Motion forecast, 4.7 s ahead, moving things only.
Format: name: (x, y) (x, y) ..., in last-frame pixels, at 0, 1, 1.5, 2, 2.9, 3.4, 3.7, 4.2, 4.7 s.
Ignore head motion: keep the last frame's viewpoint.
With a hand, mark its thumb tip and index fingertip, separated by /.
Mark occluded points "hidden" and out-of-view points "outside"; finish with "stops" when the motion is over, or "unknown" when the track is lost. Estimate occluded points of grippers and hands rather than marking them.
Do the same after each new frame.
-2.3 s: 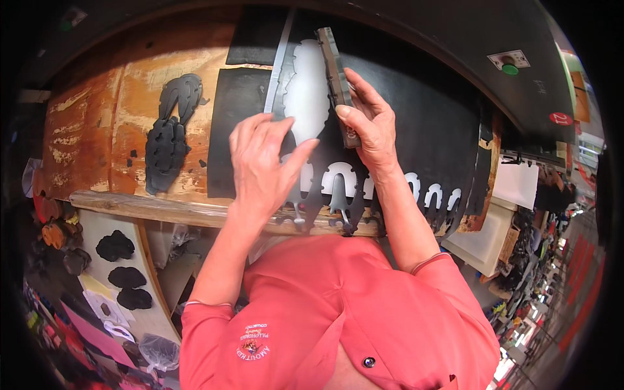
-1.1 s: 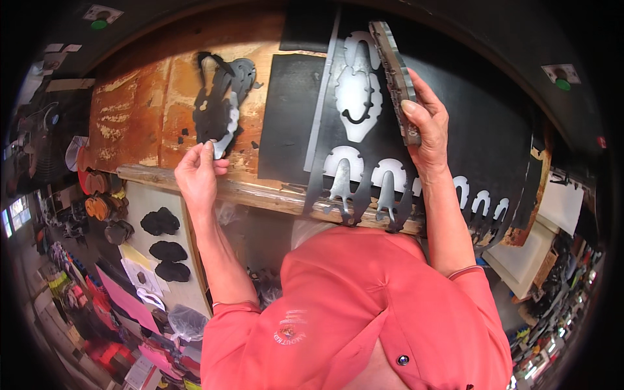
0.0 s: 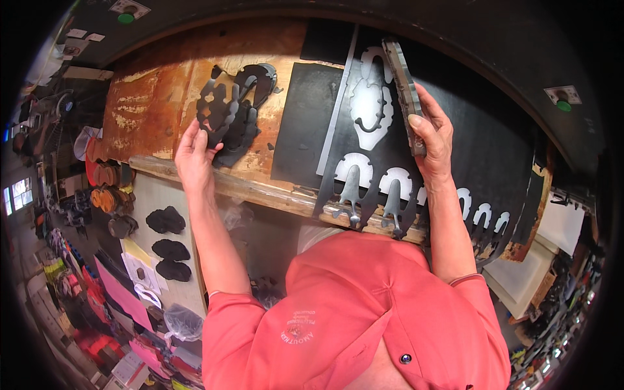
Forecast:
sole-shaped metal cutting die: (405, 95) (404, 95) (421, 99) (416, 96) hidden hidden hidden (407, 107) (441, 110)
black rubber sheet with cut-outs: (427, 132) (427, 132) (427, 132) (427, 132) (444, 185) (439, 168) (434, 155) (441, 151) (441, 151)
worn wooden sliding press table: (327, 122) (327, 122) (327, 122) (327, 122) (376, 172) (370, 166) (364, 158) (360, 136) (360, 136)
black rubber sole cut-out: (218, 105) (230, 119) stops
left hand: (200, 129)/(197, 119) (210, 143)/(208, 133) (369, 151)/(369, 119) (363, 158)/(360, 132) (362, 186)/(353, 190) (365, 188)/(356, 191) (365, 193)/(358, 195) (381, 147)/(389, 125) (396, 154)/(398, 130)
right hand: (411, 117)/(410, 85) (409, 119)/(410, 84) (403, 134)/(426, 99) (396, 132)/(416, 101) (496, 195)/(489, 198) (466, 193)/(464, 196) (472, 195)/(468, 196) (389, 132)/(420, 98) (449, 130)/(448, 103)

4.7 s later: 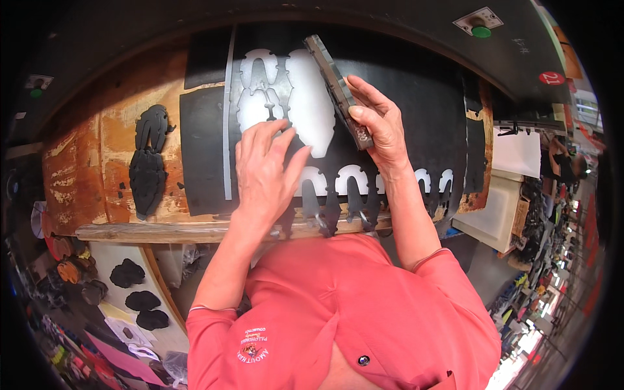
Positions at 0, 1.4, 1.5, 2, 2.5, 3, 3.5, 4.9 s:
sole-shaped metal cutting die: (338, 91) (345, 88) (344, 89) (351, 95) (355, 92) (350, 96) hidden (377, 96)
black rubber sheet with cut-outs: (361, 132) (361, 132) (361, 132) (361, 132) (361, 132) (355, 137) (352, 145) (388, 142)
worn wooden sliding press table: (268, 141) (268, 141) (268, 141) (268, 141) (268, 141) (267, 133) (271, 150) (256, 107)
left hand: (301, 152)/(294, 127) (147, 179)/(145, 178) (140, 188)/(137, 184) (296, 154)/(276, 115) (293, 154)/(280, 119) (313, 210)/(310, 215) (308, 192)/(297, 201) (331, 189)/(316, 191)
right hand: (349, 110)/(347, 80) (364, 106)/(353, 81) (362, 106)/(352, 81) (361, 116)/(359, 86) (345, 130)/(356, 101) (342, 118)/(360, 89) (451, 136)/(447, 138) (399, 105)/(406, 89)

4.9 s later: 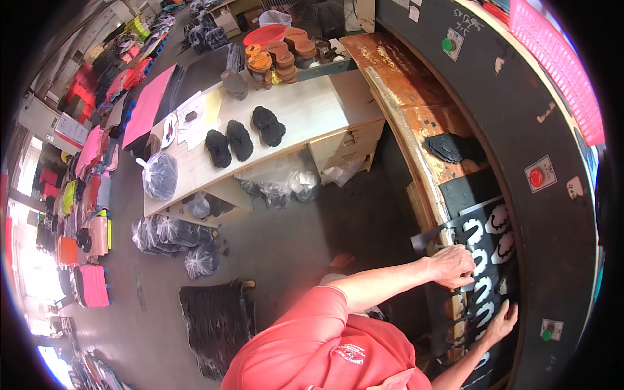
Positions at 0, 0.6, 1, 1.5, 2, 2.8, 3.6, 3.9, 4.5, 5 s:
sole-shaped metal cutting die: (505, 289) (515, 267) (518, 268) (515, 276) (518, 281) stops
black rubber sheet with cut-outs: (497, 302) (501, 284) (489, 287) stops
worn wooden sliding press table: (473, 219) (471, 212) (454, 235) stops
black rubber sole cut-out: hidden hidden hidden (510, 266) (505, 273) (509, 273) (509, 273) (506, 275) (511, 275) (520, 256)
left hand: (468, 282)/(461, 275) (491, 276)/(487, 273) (488, 273)/(500, 266) (498, 276)/(509, 260) (504, 272)/(507, 260) (489, 292)/(502, 277) (500, 265)/(499, 252) (503, 267)/(504, 260) (493, 271)/(510, 265) (503, 255)/(499, 257)
right hand: (508, 302)/(514, 303) (500, 273)/(519, 271) (499, 276)/(515, 274) (508, 281)/(517, 276) (515, 287)/(521, 279) (519, 289)/(523, 281) stops

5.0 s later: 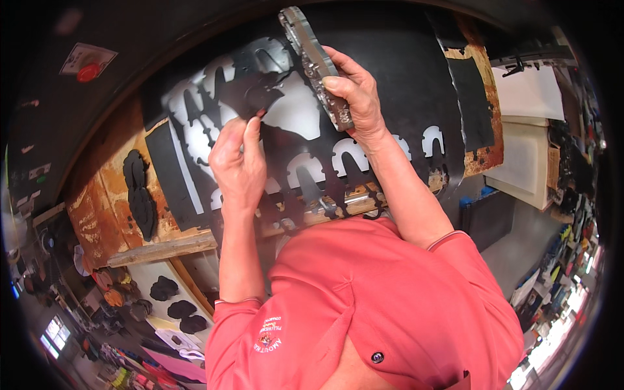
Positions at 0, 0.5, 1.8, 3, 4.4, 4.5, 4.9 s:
sole-shaped metal cutting die: (317, 68) (312, 71) (346, 74) (314, 80) hidden hidden hidden
black rubber sheet with cut-outs: (324, 117) (324, 117) (324, 117) (324, 117) (316, 113) (314, 110) (310, 105)
black rubber sole cut-out: (252, 93) (137, 166) (156, 167) (140, 188) stops
left hand: (251, 123)/(253, 131) (132, 192)/(130, 183) (145, 200)/(138, 192) (292, 158)/(267, 122) (298, 175)/(289, 183) (300, 175)/(290, 183) (307, 178)/(294, 185)
right hand: (323, 79)/(313, 52) (323, 80)/(313, 53) (346, 112)/(350, 77) (313, 117)/(316, 81) (388, 143)/(390, 145) stops

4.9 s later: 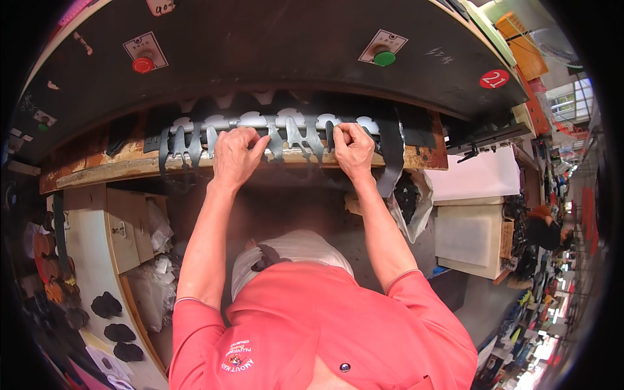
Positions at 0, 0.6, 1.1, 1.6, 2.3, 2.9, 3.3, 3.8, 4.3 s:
sole-shaped metal cutting die: hidden (288, 74) (307, 80) (317, 76) (332, 71) (420, 118) (415, 122) (338, 83) (310, 74)
black rubber sheet with cut-outs: (283, 107) (281, 126) stops
worn wooden sliding press table: (229, 132) (223, 120) stops
black rubber sole cut-out: hidden hidden (305, 104) (270, 101) (104, 108) (111, 143) stops
left hand: (266, 140)/(254, 145) (267, 105)/(267, 90) (298, 104)/(287, 89) (260, 88)/(260, 100) (107, 107)/(110, 106) (172, 85)/(170, 77) (258, 102)/(259, 80) (252, 95)/(252, 76) (232, 84)/(237, 71)
right hand: (337, 129)/(338, 132) (280, 100)/(299, 74) (304, 89)/(313, 78) (320, 80)/(318, 73) (341, 73)/(332, 67) (444, 125)/(424, 106) (437, 123)/(416, 109) (327, 104)/(345, 86) (296, 95)/(315, 75)

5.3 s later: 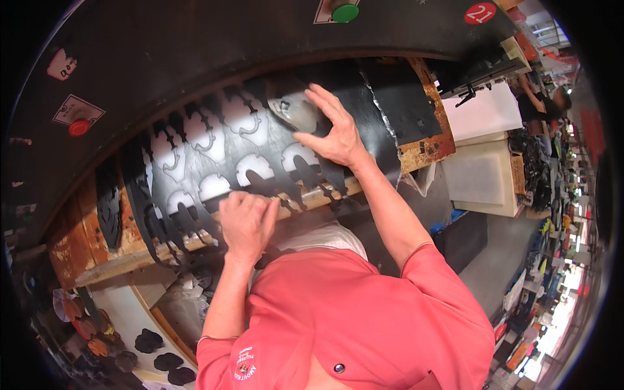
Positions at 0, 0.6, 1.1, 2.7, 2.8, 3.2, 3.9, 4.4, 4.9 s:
sole-shaped metal cutting die: (290, 105) hidden hidden (310, 79) (313, 80) (320, 78) (318, 80) (320, 70) (322, 72)
worn wooden sliding press table: (200, 171) (212, 191) (214, 192) (199, 153) stops
black rubber sole cut-out: hidden hidden hidden (305, 85) (305, 86) (241, 107) (106, 177) (108, 186) (108, 186)
left hand: (275, 202)/(268, 206) (265, 192)/(259, 199) (267, 193)/(259, 199) (316, 113)/(313, 112) (311, 112)/(311, 112) (216, 137)/(219, 135) (105, 200)/(98, 202) (184, 158)/(167, 139) (177, 164)/(168, 146)
right hand: (301, 132)/(309, 93) (341, 134)/(342, 135) (331, 147)/(333, 145) (316, 85)/(312, 70) (316, 84)/(312, 70) (329, 85)/(323, 68) (323, 88)/(322, 69) (319, 98)/(324, 69) (320, 102)/(336, 72)

